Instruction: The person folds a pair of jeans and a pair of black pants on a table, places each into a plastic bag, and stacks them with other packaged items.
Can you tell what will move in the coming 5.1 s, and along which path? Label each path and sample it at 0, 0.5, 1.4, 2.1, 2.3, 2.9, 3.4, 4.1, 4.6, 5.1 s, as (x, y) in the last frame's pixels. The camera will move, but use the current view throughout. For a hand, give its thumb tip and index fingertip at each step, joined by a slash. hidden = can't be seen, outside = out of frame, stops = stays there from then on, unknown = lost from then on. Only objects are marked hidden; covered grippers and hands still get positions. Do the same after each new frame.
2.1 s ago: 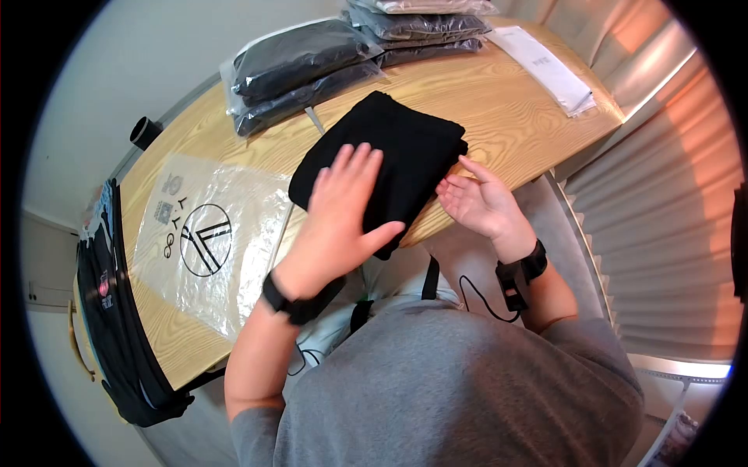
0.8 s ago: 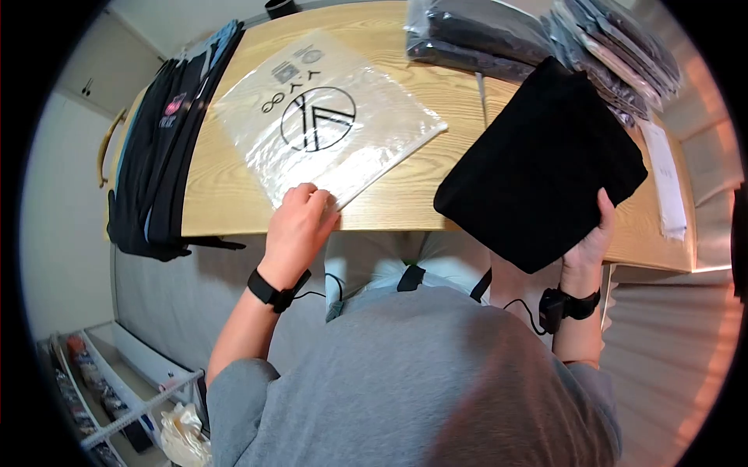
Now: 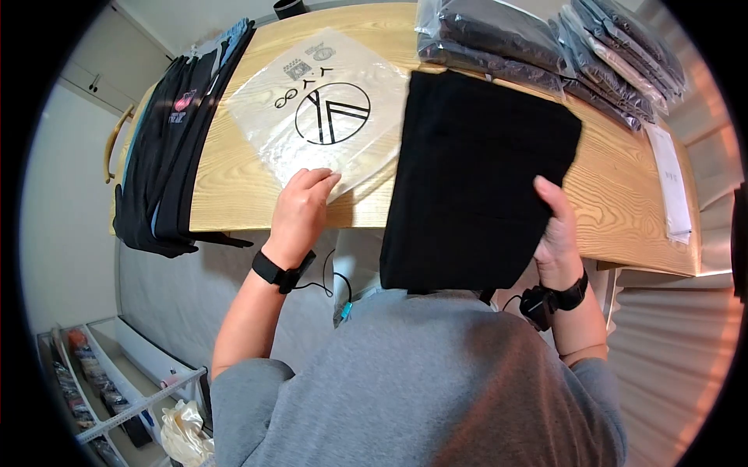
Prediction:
folded black pants: (473, 177) (410, 199) (393, 206) (402, 200) (392, 183) (390, 197) (375, 140) (364, 133) (360, 113) (359, 109)
clear plastic bag with black logo: (332, 114) (323, 96) (313, 103) (312, 101) (315, 106) (335, 101) (327, 92) (328, 91) (351, 94) (365, 105)
left hand: (323, 191)/(341, 170) (307, 170)/(326, 113) (306, 166)/(310, 106) (305, 200)/(345, 159) (329, 208)/(364, 170) (315, 205)/(354, 172) (312, 202)/(341, 167) (296, 198)/(303, 163) (336, 209)/(336, 163) (369, 217)/(376, 166)
right hand: (538, 179)/(513, 159) (444, 169)/(429, 152) (401, 168)/(387, 161) (410, 144)/(402, 155) (416, 129)/(403, 146) (424, 195)/(408, 177) (409, 136)/(403, 133) (394, 124)/(387, 119) (393, 112)/(421, 97) (389, 112)/(391, 109)

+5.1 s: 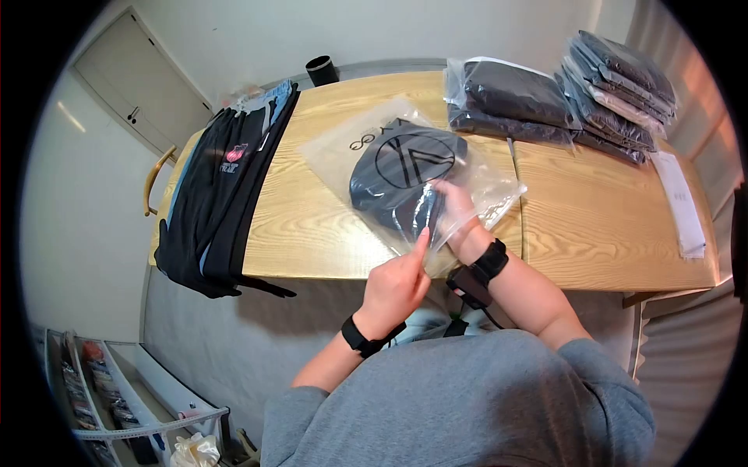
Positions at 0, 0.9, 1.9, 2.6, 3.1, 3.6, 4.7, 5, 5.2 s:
folded black pants: (406, 177) (340, 179) (375, 154) (386, 154) (401, 184) (398, 215) stops
clear plastic bag with black logo: (413, 175) (376, 196) (398, 200) (405, 204) (418, 241) (417, 241) (413, 254) (400, 211) (405, 214)
left hand: (418, 267)/(425, 225) (385, 306)/(403, 265) (330, 284)/(325, 251) (350, 208)/(347, 219) (338, 251)/(338, 251) (358, 264)/(382, 248) (345, 276)/(353, 270) (325, 233)/(345, 260) (326, 234)/(332, 260)
right hand: (429, 179)/(430, 176) (354, 183)/(363, 177) (438, 319)/(414, 305) (453, 172)/(462, 180) (488, 215)/(490, 218) (500, 218)/(464, 206) (486, 245)/(478, 243) (483, 207)/(479, 228) (486, 205)/(481, 226)

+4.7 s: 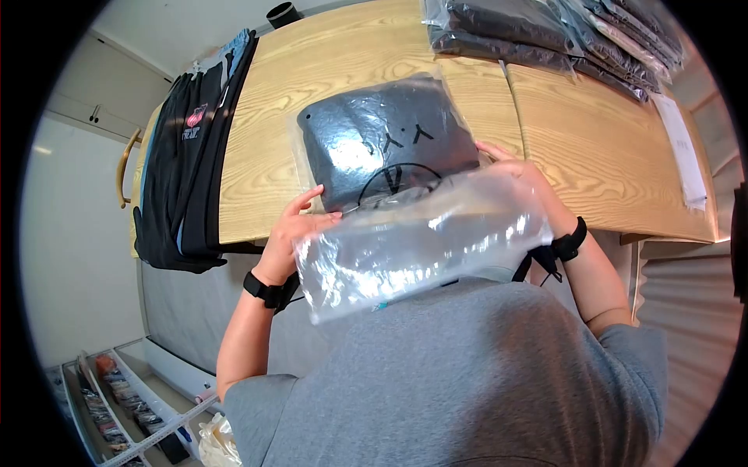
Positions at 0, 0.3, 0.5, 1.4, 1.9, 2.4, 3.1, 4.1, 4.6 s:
clear plastic bag with black logo: (403, 193) (383, 144) (389, 147) (380, 153) stops
left hand: (327, 229)/(336, 219) (296, 183)/(325, 209) (299, 183)/(310, 211) (344, 173)/(325, 134) (381, 192)/(367, 135) unknown
right hand: (489, 178)/(478, 175) (482, 134)/(479, 158) (485, 131)/(481, 156) (382, 159)/(377, 128) (388, 164)/(378, 135) (389, 166)/(380, 136) (387, 163)/(380, 135) (381, 167)/(372, 136) (472, 138)/(470, 107)

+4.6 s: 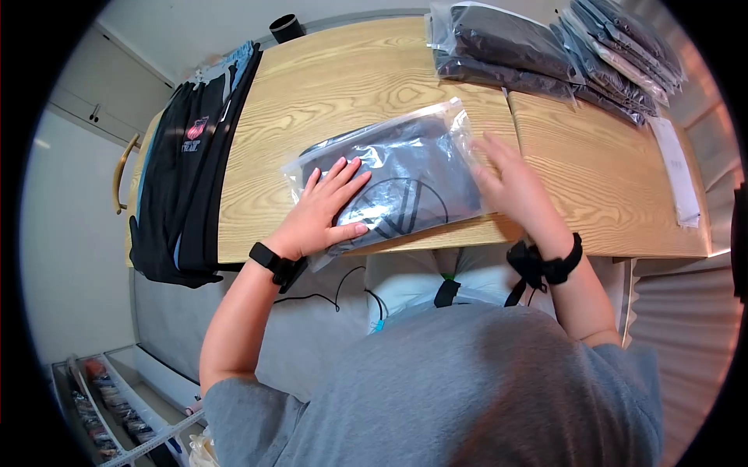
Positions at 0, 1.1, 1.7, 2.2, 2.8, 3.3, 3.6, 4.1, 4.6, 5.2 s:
folded black pants: (390, 183) (362, 122) (362, 119) (412, 185) stops
clear plastic bag with black logo: (390, 181) (362, 120) (362, 118) (412, 185) stops
left hand: (366, 227)/(366, 171) (256, 129)/(257, 121) (305, 160)/(303, 147) (307, 171)/(306, 181) (318, 136)/(316, 151) (342, 158)/(343, 130) (395, 201)/(404, 156) unknown
right hand: (476, 170)/(476, 139) (456, 116)/(462, 78) (441, 129)/(452, 112) (492, 173)/(491, 166) (483, 221)/(492, 170) (480, 206)/(491, 156) (425, 209)/(412, 169) (425, 209)/(412, 170) (426, 210)/(415, 168) (471, 219)/(490, 151)

